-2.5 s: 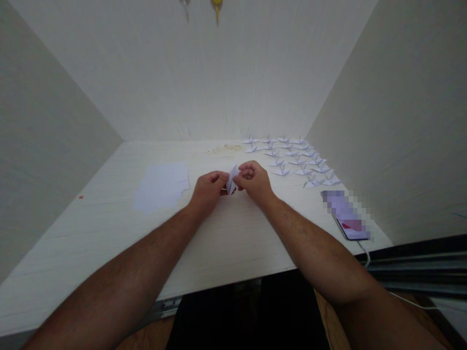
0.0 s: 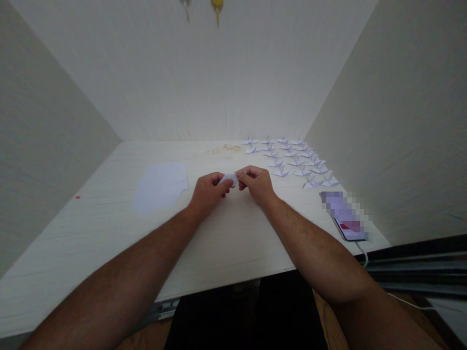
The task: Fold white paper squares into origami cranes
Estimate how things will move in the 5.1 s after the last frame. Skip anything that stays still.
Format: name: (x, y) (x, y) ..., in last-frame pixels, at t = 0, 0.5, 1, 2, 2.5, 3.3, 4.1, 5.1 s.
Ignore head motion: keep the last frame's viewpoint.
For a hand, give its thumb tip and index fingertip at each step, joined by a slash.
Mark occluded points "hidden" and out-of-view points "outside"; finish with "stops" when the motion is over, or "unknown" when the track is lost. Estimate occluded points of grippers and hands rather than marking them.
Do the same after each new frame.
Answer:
left hand: (233, 181)/(231, 186) (231, 177)/(229, 180) (231, 177)/(227, 182) (227, 174)/(221, 179) (223, 173)/(219, 176) (230, 173)/(227, 178) (227, 176)/(221, 173) (227, 180)/(223, 170)
right hand: (235, 173)/(237, 177) (239, 170)/(239, 174) (241, 169)/(242, 176) (229, 183)/(235, 187) (228, 187)/(236, 191) (228, 187)/(234, 191) (230, 182)/(235, 187) (237, 179)/(240, 183)

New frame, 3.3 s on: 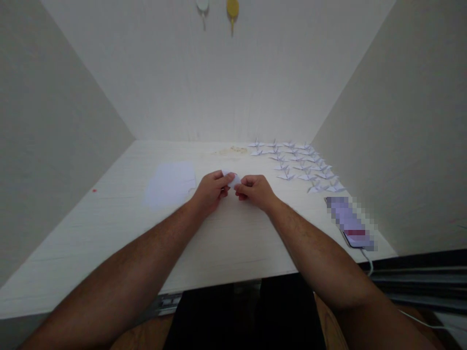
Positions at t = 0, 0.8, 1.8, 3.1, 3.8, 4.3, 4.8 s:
left hand: (236, 174)/(233, 178) (233, 177)/(227, 173) (233, 180)/(230, 171) (240, 184)/(237, 183) (239, 185)/(237, 189) (235, 184)/(233, 191) (235, 183)/(234, 189)
right hand: (234, 187)/(239, 191) (236, 182)/(240, 187) (242, 179)/(246, 184) (241, 180)/(238, 179) (240, 184)/(241, 185) (239, 183)/(236, 186) (239, 182)/(235, 184)

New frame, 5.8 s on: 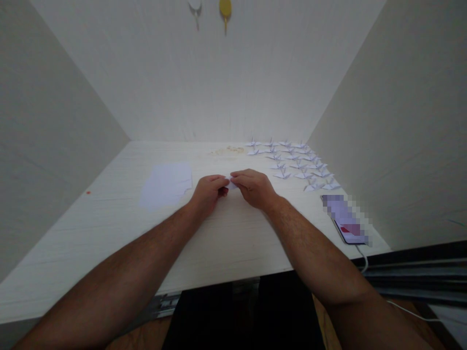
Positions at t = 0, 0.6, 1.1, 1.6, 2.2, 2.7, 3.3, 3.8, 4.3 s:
left hand: (231, 182)/(230, 185) (232, 181)/(230, 186) (234, 184)/(230, 186) (233, 185)/(231, 188) (225, 172)/(232, 184) (234, 183)/(233, 174) (234, 185)/(232, 188) (232, 186)/(232, 190) (232, 183)/(232, 186)
right hand: (237, 183)/(228, 183) (234, 179)/(235, 179) (234, 183)/(236, 185) (236, 184)/(237, 186) (235, 183)/(236, 183) (236, 179)/(233, 176) (236, 184)/(236, 185) (235, 185)/(235, 189) (235, 184)/(232, 187)

